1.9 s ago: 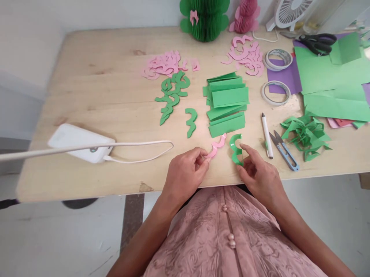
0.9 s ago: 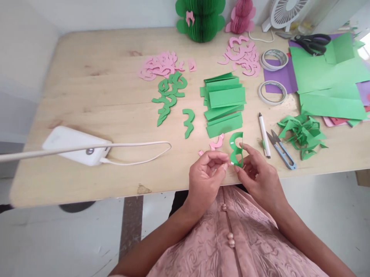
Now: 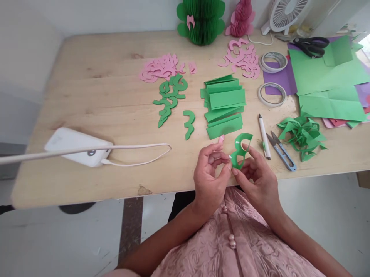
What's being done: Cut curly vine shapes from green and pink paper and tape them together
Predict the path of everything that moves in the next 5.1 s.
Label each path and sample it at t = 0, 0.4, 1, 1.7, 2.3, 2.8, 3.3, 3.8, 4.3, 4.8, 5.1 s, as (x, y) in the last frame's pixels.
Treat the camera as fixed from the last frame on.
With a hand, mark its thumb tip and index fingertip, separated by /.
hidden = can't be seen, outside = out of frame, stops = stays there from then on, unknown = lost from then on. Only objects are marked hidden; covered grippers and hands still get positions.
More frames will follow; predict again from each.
green curly paper vine with tape bits: (239, 150) (238, 152) (239, 155) (245, 159) stops
left hand: (231, 163)/(222, 148) (229, 163)/(223, 141) (229, 165)/(230, 140) (232, 168)/(235, 142) (230, 166)/(220, 141) (227, 168)/(226, 146) (227, 168)/(221, 146) (226, 169)/(225, 148) (228, 168)/(232, 151) (228, 169)/(237, 153) (230, 169)/(240, 154)
right hand: (234, 170)/(241, 145) (231, 172)/(239, 147) (244, 163)/(241, 155) (236, 167)/(238, 157) (234, 162)/(238, 153) (234, 163)/(239, 151) stops

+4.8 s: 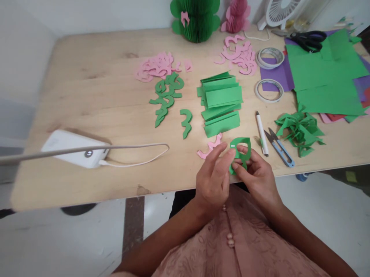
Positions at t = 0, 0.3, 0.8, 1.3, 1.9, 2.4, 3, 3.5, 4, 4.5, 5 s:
left hand: (226, 167)/(234, 151) (227, 167)/(236, 151) (235, 170)/(244, 156) (222, 168)/(230, 151) (230, 167)/(230, 160) (208, 165)/(213, 158) (203, 157)/(208, 149) stops

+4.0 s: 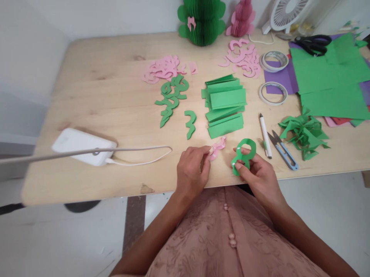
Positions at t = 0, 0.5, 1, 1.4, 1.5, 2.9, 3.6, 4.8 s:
left hand: (206, 158)/(211, 152) (206, 157)/(211, 152) (207, 158)/(211, 153) (206, 158)/(211, 153) (206, 158)/(211, 153) (207, 159)/(212, 154) (207, 160)/(213, 154) (231, 166)/(229, 168)
right hand: (234, 163)/(234, 151) (234, 163)/(234, 152) (233, 164)/(234, 152) (234, 164)/(234, 153) (233, 164)/(234, 153) (235, 164)/(234, 153) (234, 164)/(233, 152) (242, 163)/(246, 145)

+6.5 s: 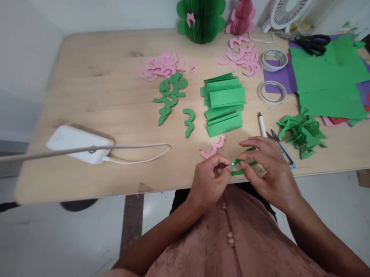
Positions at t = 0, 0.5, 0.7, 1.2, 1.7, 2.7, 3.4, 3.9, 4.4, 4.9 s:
green curly paper vine with tape bits: (242, 163) (244, 162) (244, 162) (244, 163) (245, 160) (242, 155) (242, 157) (242, 157) (243, 156) (245, 159)
left hand: (232, 168)/(232, 169) (233, 167)/(231, 170) (232, 167)/(232, 171) (233, 168)/(232, 171) (235, 165)/(232, 169) (235, 165)/(232, 167) (234, 166)/(234, 168) (233, 165)/(233, 169) (234, 170)/(232, 173) (237, 170)/(235, 176)
right hand: (244, 163)/(240, 160) (253, 157)/(252, 142) (253, 157)/(251, 144) (251, 156)/(250, 142) (269, 153)/(261, 140) (242, 164)/(245, 160) (242, 165)/(244, 161) (242, 164)/(244, 161) (242, 164)/(244, 160) (244, 162)/(246, 161)

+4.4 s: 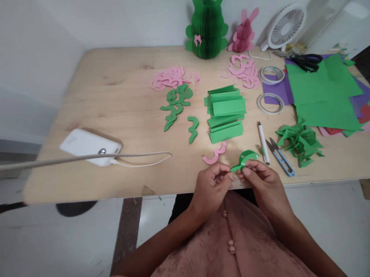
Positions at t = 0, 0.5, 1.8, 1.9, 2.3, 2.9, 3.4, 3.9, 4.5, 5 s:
green curly paper vine with tape bits: (243, 162) (245, 165) (238, 167) (238, 168) (238, 165) (238, 164) (232, 163) (232, 163) (229, 160) (228, 156)
left hand: (235, 175)/(233, 179) (238, 175)/(236, 181) (236, 173)/(237, 177) (236, 175)/(237, 175) (233, 176)/(234, 178) (232, 178)/(230, 184) (212, 176)/(217, 169) (211, 167)/(213, 162) (208, 162)/(211, 166) (208, 163)/(211, 165)
right hand: (242, 170)/(244, 166) (244, 168)/(246, 167) (244, 163)/(243, 166) (245, 162)/(245, 165) (249, 157)/(247, 163) (249, 155)/(248, 165) (249, 159)/(248, 150) (241, 172)/(238, 164) (240, 172)/(236, 163) (232, 173)/(224, 164)

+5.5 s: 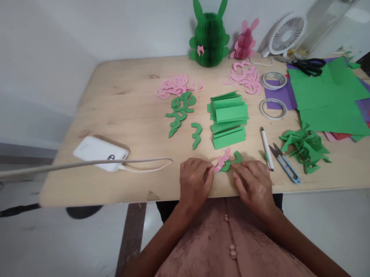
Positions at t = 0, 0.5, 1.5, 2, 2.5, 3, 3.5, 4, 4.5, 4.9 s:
green curly paper vine with tape bits: (231, 162) (230, 163) (229, 162) (225, 167) (212, 165) (210, 162) (207, 163) (205, 164) (192, 162) (179, 156)
pink curly paper vine: (221, 161) (221, 160) (185, 141) (184, 143) (187, 144) (185, 146) (187, 144) (187, 145) (175, 142) (168, 143)
left hand: (210, 168)/(213, 171) (210, 168)/(214, 169) (175, 152)/(177, 150) (175, 153)/(176, 152) (188, 166)/(193, 156) (200, 164)/(204, 159) (187, 163)/(191, 153) (182, 157)/(182, 146) (173, 156)/(176, 154) (163, 155)/(166, 154)
right hand: (236, 174)/(231, 165) (238, 166)/(234, 162) (241, 163)/(237, 156) (235, 165)/(230, 168) (220, 162)/(217, 169) (226, 157)/(219, 153) (225, 173)/(217, 165) (222, 170)/(214, 164) (206, 161)/(200, 159) (188, 158)/(188, 158)

